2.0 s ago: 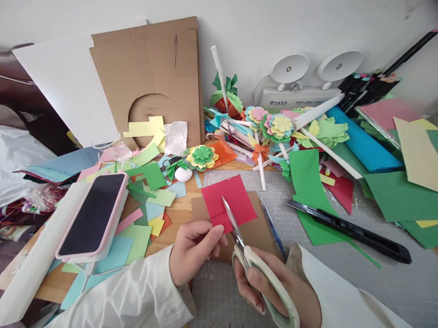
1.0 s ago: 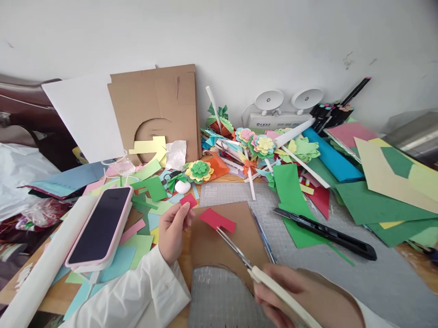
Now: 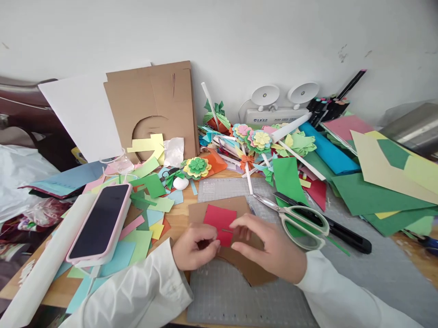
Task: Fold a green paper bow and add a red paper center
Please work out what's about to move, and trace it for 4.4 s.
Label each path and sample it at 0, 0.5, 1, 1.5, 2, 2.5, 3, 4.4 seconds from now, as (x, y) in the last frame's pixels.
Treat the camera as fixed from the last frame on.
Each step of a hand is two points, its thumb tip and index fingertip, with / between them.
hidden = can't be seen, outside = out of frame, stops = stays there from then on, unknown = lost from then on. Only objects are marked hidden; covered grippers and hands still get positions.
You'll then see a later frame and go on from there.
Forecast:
small red paper square: (225, 237) (250, 217) (246, 237) (250, 225) (249, 222) (237, 236) (237, 236) (238, 232)
larger notched red paper sheet: (220, 219) (220, 220) (214, 212) (204, 207) (157, 197) (159, 200) stops
left hand: (222, 242)/(215, 259) (217, 232)/(220, 210) (206, 217)/(211, 197) (201, 215)/(199, 201) (160, 193)/(152, 181) (240, 229)/(238, 248) (239, 237)/(236, 253) (240, 232)/(236, 241)
right hand: (235, 243)/(232, 234) (252, 213)/(256, 220) (245, 230)/(251, 238) (252, 220)/(255, 227) (254, 218)/(253, 220) (246, 237)/(242, 234) (242, 236)/(241, 230) (240, 237)/(246, 241)

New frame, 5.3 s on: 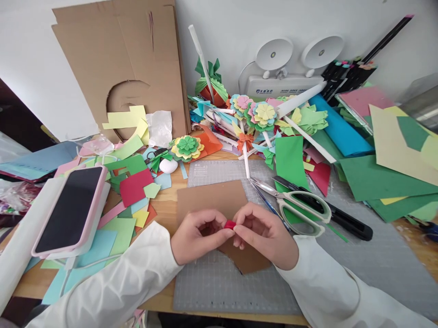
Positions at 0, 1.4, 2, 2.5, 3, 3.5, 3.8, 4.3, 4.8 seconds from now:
small red paper square: (230, 225) (231, 224) (231, 225) (230, 223) (231, 222) (228, 220) (230, 225) (231, 224) (215, 203)
left hand: (233, 229)/(225, 235) (230, 225)/(225, 240) (230, 228)/(228, 245) (230, 224)/(226, 241) (231, 224)/(225, 241) (226, 216)/(224, 232) (230, 224)/(227, 238) (223, 222)/(225, 233) (212, 196)/(214, 209)
right hand: (234, 228)/(241, 230) (231, 225)/(236, 235) (233, 225)/(237, 236) (232, 221)/(234, 230) (233, 224)/(241, 237) (236, 226)/(251, 246) (234, 230)/(245, 244) (236, 230)/(247, 243) (220, 209)/(223, 221)

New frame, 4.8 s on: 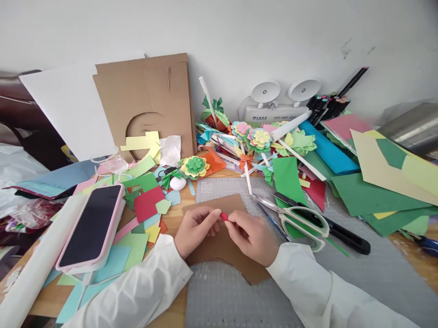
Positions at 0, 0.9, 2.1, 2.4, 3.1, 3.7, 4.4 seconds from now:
small red paper square: (224, 217) (228, 233) (231, 229) stops
left hand: (221, 210)/(223, 223) (227, 226)/(226, 240) (235, 235)/(233, 241) (234, 231)/(233, 237) (235, 231)/(234, 237) (232, 231)/(233, 238) (231, 231)/(230, 245)
right hand: (228, 223)/(232, 234) (232, 237)/(230, 226) (236, 232)/(245, 237) (236, 231)/(239, 235) (235, 229)/(243, 229) (233, 225)/(242, 235) (233, 228)/(242, 236)

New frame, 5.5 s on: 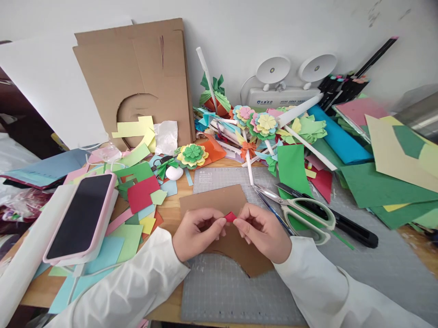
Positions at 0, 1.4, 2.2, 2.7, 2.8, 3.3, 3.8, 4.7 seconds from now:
small red paper square: (230, 218) (231, 229) (234, 222) (233, 233) (233, 237) (231, 220) (230, 225) (228, 225)
left hand: (229, 219)/(229, 228) (232, 221)/(231, 233) (234, 229)/(231, 234) (233, 234)/(228, 241) (232, 236)/(228, 245) (231, 224)/(226, 232) (231, 224)/(225, 233) (232, 227)/(228, 236)
right hand: (234, 219)/(242, 229) (232, 222)/(238, 235) (235, 224)/(240, 231) (234, 228)/(244, 234) (233, 231)/(246, 237) (231, 225)/(239, 225) (232, 233)/(237, 223) (234, 234)/(235, 234)

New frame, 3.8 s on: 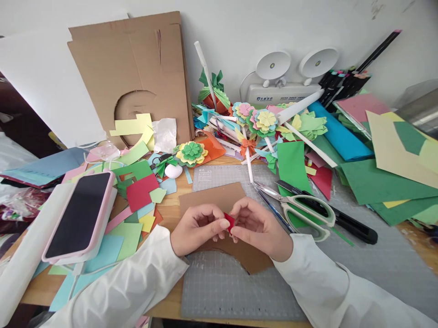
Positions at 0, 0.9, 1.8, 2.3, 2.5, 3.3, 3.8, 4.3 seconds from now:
small red paper square: (229, 222) (227, 223) (228, 226) (227, 231) (227, 232) (229, 229) (227, 235) (229, 229)
left hand: (231, 222)/(224, 230) (231, 224)/(227, 234) (231, 224)/(229, 238) (231, 231)/(225, 245) (231, 231)/(221, 247) (231, 234)/(229, 246) (230, 222)/(227, 227) (230, 218)/(228, 221)
right hand: (231, 230)/(236, 220) (233, 232)/(234, 232) (237, 219)/(238, 228) (231, 230)/(232, 232) (228, 231)/(233, 233) (230, 227)/(239, 232) (228, 229)/(237, 233) (230, 220)/(233, 225)

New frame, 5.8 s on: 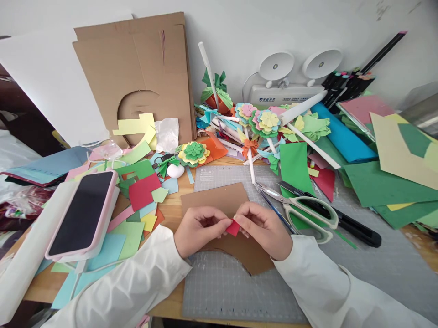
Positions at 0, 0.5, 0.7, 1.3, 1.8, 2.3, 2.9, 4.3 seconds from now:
right hand: (234, 215)/(239, 227) (235, 212)/(239, 224) (233, 219)/(236, 225) (232, 224)/(236, 230) (232, 220)/(237, 228) (231, 218)/(237, 227) (231, 232)/(231, 230) (233, 219)/(240, 225)

